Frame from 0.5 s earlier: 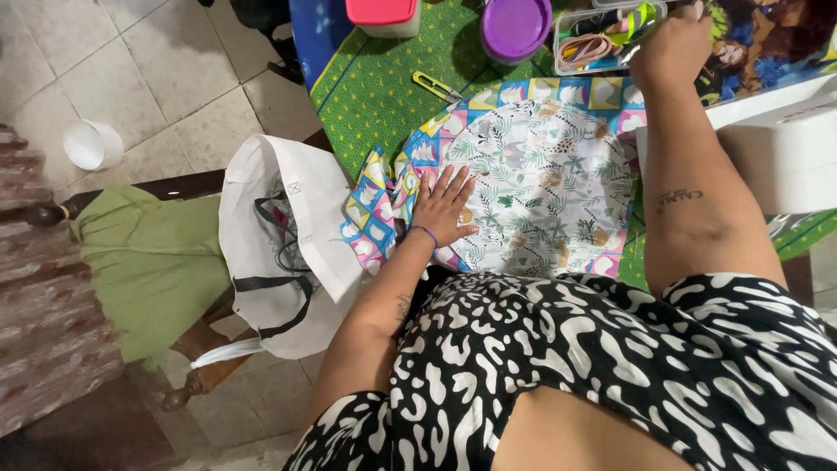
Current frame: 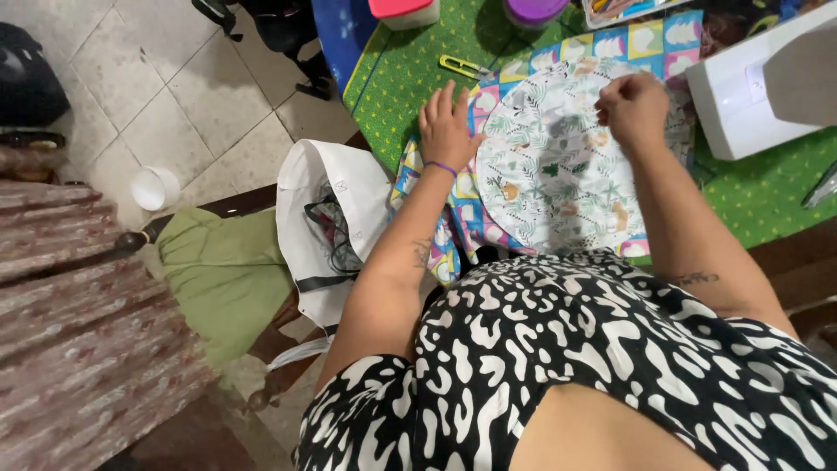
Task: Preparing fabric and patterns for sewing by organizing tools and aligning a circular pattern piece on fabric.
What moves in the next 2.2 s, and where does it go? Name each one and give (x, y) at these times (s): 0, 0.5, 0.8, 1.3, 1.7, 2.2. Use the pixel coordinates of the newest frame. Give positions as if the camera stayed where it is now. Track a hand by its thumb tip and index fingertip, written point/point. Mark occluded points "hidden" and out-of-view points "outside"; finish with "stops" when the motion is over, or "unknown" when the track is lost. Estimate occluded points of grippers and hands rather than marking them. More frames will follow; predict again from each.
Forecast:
left hand: (485, 135)/(466, 91) (475, 123)/(445, 97) (468, 120)/(450, 113) (473, 116)/(453, 107) (482, 151)/(469, 131) (481, 149)/(477, 134)
right hand: (606, 88)/(605, 94) (505, 163)/(501, 169) (486, 162)/(482, 169) (481, 167)/(480, 174) (484, 169)/(482, 170) (486, 173)/(482, 173)

